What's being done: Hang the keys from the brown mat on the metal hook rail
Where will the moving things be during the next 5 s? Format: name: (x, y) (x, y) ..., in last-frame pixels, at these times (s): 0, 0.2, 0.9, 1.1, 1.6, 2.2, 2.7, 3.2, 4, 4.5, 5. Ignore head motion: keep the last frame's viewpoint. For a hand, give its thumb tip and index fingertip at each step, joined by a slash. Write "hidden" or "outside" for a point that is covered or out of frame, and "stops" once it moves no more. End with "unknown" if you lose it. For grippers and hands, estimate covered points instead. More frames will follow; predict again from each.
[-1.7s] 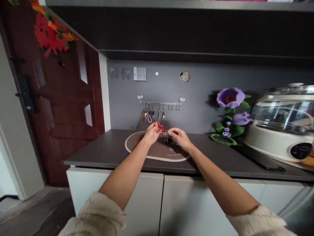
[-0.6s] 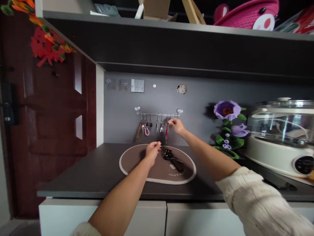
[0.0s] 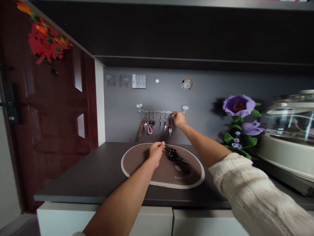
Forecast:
key bunch with dark leather strap: (181, 163) (181, 163) (181, 163) (181, 163) (181, 163) (181, 163) (176, 160) (175, 157) (176, 156) (180, 155) (180, 143)
left hand: (165, 142)/(165, 145) (165, 141)/(165, 145) (165, 141)/(165, 144) (165, 142)/(164, 145) (169, 149)/(168, 149) (170, 153)/(170, 155) (166, 147)/(167, 148) (167, 142)/(166, 143) (171, 145)/(170, 144) (165, 143)/(166, 143) (166, 141)/(166, 141)
right hand: (174, 117)/(172, 117) (174, 117)/(172, 119) (175, 120)/(173, 118) (176, 122)/(174, 120) (175, 140)/(174, 139) (177, 151)/(175, 150) (177, 150)/(175, 149) (174, 147)/(173, 145) (175, 145)/(175, 146) (180, 139)/(179, 141) (179, 128)/(179, 132)

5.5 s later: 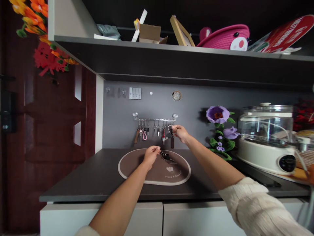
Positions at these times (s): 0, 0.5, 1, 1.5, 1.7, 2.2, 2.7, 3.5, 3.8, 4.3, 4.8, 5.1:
left hand: (161, 147)/(160, 148) (160, 146)/(159, 149) (160, 146)/(160, 150) (160, 147)/(160, 150) (160, 146)/(160, 151) (159, 147)/(159, 150) (159, 149)/(159, 151) (158, 155)/(159, 153) (158, 155)/(159, 152) (158, 152)/(160, 150) (162, 151)/(162, 152) (162, 150)/(162, 150)
right hand: (171, 126)/(172, 129) (171, 124)/(171, 125) (170, 125)/(169, 127) (170, 126)/(169, 128) (171, 128)/(170, 129) (171, 133)/(170, 133) (168, 145)/(167, 146) (164, 155)/(163, 156) (164, 153)/(163, 155) (164, 150)/(162, 152) (164, 148)/(163, 148) (164, 150)/(164, 151)

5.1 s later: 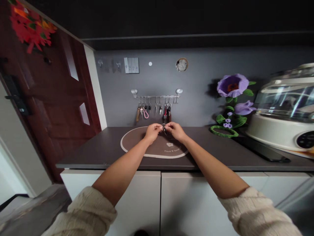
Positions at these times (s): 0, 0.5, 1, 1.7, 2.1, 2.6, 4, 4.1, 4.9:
small bunch of black-headed keys: (164, 129) (168, 127) (175, 114) (175, 109) stops
key with reddish-brown fob: hidden hidden (167, 131) (167, 131) (167, 131) (167, 131) (163, 130) (163, 130) (161, 128)
left hand: (163, 127)/(163, 127) (163, 127)/(162, 126) (163, 128)/(163, 129) (163, 128)/(164, 129) (163, 127)/(163, 128) (163, 127)/(162, 128) (157, 129)/(158, 129) stops
right hand: (165, 127)/(165, 128) (170, 122)/(170, 124) (177, 109)/(178, 110) (176, 103)/(177, 103) (176, 106)/(176, 105) (177, 109)/(177, 108) (164, 129)/(163, 130) (164, 129)/(163, 130) (163, 127)/(163, 129)

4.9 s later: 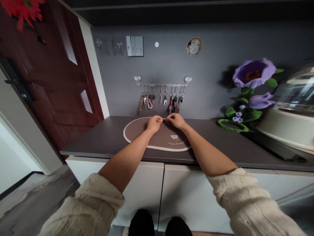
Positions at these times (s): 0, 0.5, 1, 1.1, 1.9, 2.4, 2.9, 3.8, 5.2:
keys with red tag: (171, 102) (171, 102) (171, 102) (171, 102) (171, 102) (171, 102) (171, 102) (171, 102) (176, 97)
key bunch with dark leather strap: (175, 104) (175, 104) (175, 104) (175, 104) (175, 104) (175, 104) (175, 104) (175, 104) (179, 98)
key with reddish-brown fob: (166, 119) (168, 116) (178, 108) (181, 108) (189, 96) (186, 100) (187, 99) (187, 99) (185, 96)
keys with tan patterned strap: (141, 103) (141, 103) (141, 103) (141, 103) (141, 103) (141, 103) (141, 103) (141, 103) (145, 97)
left hand: (161, 120)/(163, 120) (163, 119)/(164, 119) (165, 119)/(165, 119) (165, 119)/(165, 119) (166, 119)/(166, 121) (166, 119)/(166, 120) (166, 119)/(165, 115) (155, 139)/(142, 109) (153, 98)/(144, 93)
right hand: (167, 118)/(167, 120) (169, 114)/(169, 115) (178, 104)/(178, 106) (181, 103)/(181, 105) (189, 94)/(189, 92) (186, 98)/(186, 96) (187, 107)/(187, 105) (176, 138)/(192, 111) (175, 99)/(188, 93)

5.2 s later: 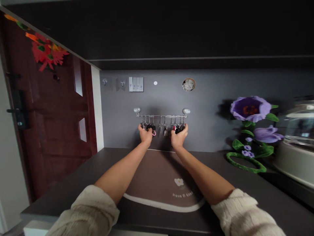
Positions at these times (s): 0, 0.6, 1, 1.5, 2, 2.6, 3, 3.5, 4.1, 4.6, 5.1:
keys with red tag: (175, 128) (177, 119) (178, 119) (180, 143) (180, 153) (180, 166) (179, 176) stops
key bunch with dark leather strap: (178, 129) (182, 117) (183, 115) (185, 146) (187, 156) (189, 168) (190, 177) stops
small bunch of black-headed keys: (182, 128) (185, 115) (186, 114) (181, 133) (181, 143) (181, 155) (181, 164) stops
keys with tan patterned strap: (143, 127) (145, 124) (147, 123) (146, 129) (134, 170) hidden hidden hidden (131, 171) stops
keys with pink loop: (153, 132) (155, 126) (150, 123) (149, 133) (139, 173) stops
single black-headed key: (154, 127) (152, 131) (152, 142) (149, 169) stops
slim silver key: (160, 130) (160, 130) (160, 130) (160, 130) (160, 130) (162, 127) (164, 118) hidden hidden hidden hidden
small bunch of silver keys: (165, 131) (165, 131) (165, 131) (165, 131) (165, 131) (165, 128) (167, 117) (151, 173) stops
left hand: (151, 128)/(142, 123) (150, 122)/(149, 121) (149, 120)/(148, 118) (151, 127)/(149, 123) (150, 159)/(146, 160) (156, 174)/(155, 165) (156, 170)/(155, 162) (148, 153)/(147, 156) (155, 146)/(150, 149) (134, 142)/(135, 161) (143, 141)/(140, 151)
right hand: (174, 131)/(187, 124) (180, 116)/(187, 111) (179, 116)/(186, 108) (176, 137)/(179, 129) unknown

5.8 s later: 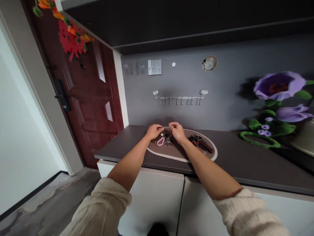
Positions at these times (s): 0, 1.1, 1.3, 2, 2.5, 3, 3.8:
keys with tan patterned strap: (156, 139) (157, 134) (156, 134) (159, 132) (160, 131) (161, 125) (155, 110)
left hand: (163, 129)/(163, 128) (161, 128)/(161, 128) (160, 127)/(161, 126) (162, 124)/(163, 123) (164, 123)/(164, 122) (160, 118)/(161, 120) (154, 118)/(157, 121)
right hand: (170, 126)/(169, 125) (168, 129)/(165, 128) (167, 129)/(165, 128) (168, 125)/(166, 126) (166, 124)/(166, 125) (167, 117)/(167, 119) (161, 105)/(161, 105)

